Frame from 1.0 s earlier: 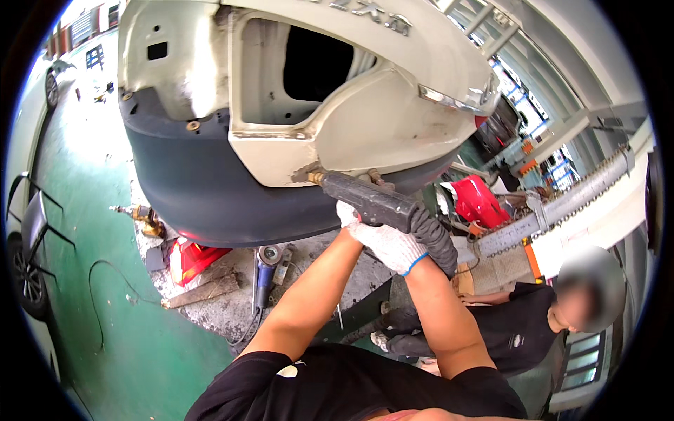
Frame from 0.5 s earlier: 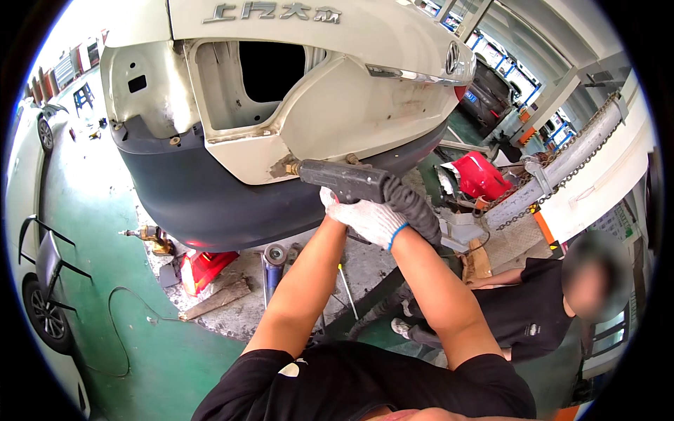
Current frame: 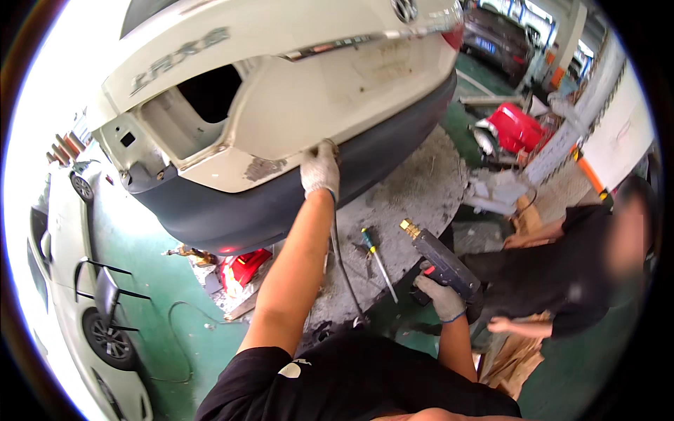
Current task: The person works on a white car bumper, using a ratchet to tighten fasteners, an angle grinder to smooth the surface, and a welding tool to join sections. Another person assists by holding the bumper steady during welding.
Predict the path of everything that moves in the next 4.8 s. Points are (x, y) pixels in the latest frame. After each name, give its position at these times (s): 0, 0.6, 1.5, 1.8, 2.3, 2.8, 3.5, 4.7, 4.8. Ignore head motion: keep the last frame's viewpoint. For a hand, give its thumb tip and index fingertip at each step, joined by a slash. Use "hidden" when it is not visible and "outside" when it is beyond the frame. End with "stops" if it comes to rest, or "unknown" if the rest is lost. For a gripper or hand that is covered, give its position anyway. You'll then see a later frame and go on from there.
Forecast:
black spot-welding gun with brass tip and red trigger: (447, 263) (437, 309) (387, 349) (369, 379) outside outside outside (454, 416) (458, 410)
left hand: (326, 138)/(331, 150) (302, 136)/(303, 141) (316, 119)/(301, 127) (317, 113)/(299, 111) (385, 251)/(386, 235) (443, 420)/(445, 411) outside (466, 402)/(480, 387) (442, 400)/(456, 383)
right hand: (420, 280)/(416, 273) (420, 321)/(414, 319) (367, 359)/(364, 356) (342, 388)/(343, 381) outside/(392, 417) outside outside (427, 417)/(434, 410) (428, 413)/(430, 408)

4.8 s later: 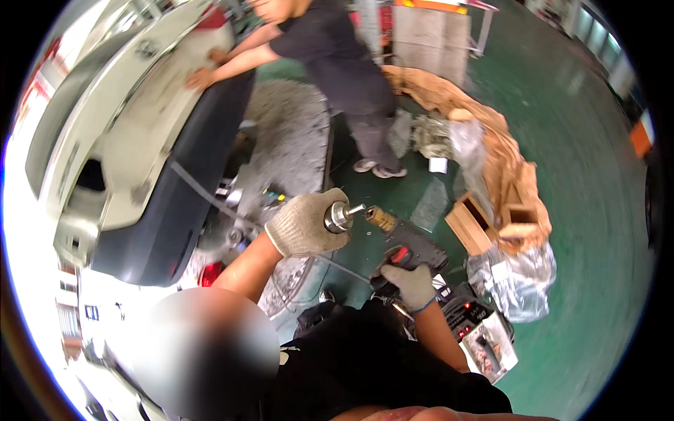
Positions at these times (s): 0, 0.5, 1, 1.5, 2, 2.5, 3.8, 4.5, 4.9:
black spot-welding gun with brass tip and red trigger: (415, 244) (321, 240) (309, 231) (322, 224) (298, 223) (302, 217) (296, 199) (299, 211) (300, 218)
chrome slide-hammer dent puller with spring: (339, 217) (187, 323) (80, 315) (116, 232) (104, 213) (104, 220) (129, 215) (110, 221) (106, 224)
left hand: (343, 234)/(342, 210) (256, 298)/(251, 280) (187, 247)/(172, 236) (188, 200)/(194, 206) (175, 192)/(179, 194) (178, 190)/(185, 193) (192, 177)/(199, 183) (177, 192)/(189, 193) (168, 191)/(179, 193)
right hand: (382, 268)/(382, 261) (324, 270)/(334, 262) (329, 241)/(305, 244) (320, 254)/(311, 242) (291, 254)/(289, 242) (294, 244)/(291, 232) (298, 233)/(292, 222) (291, 239)/(288, 228) (291, 243)/(289, 234)

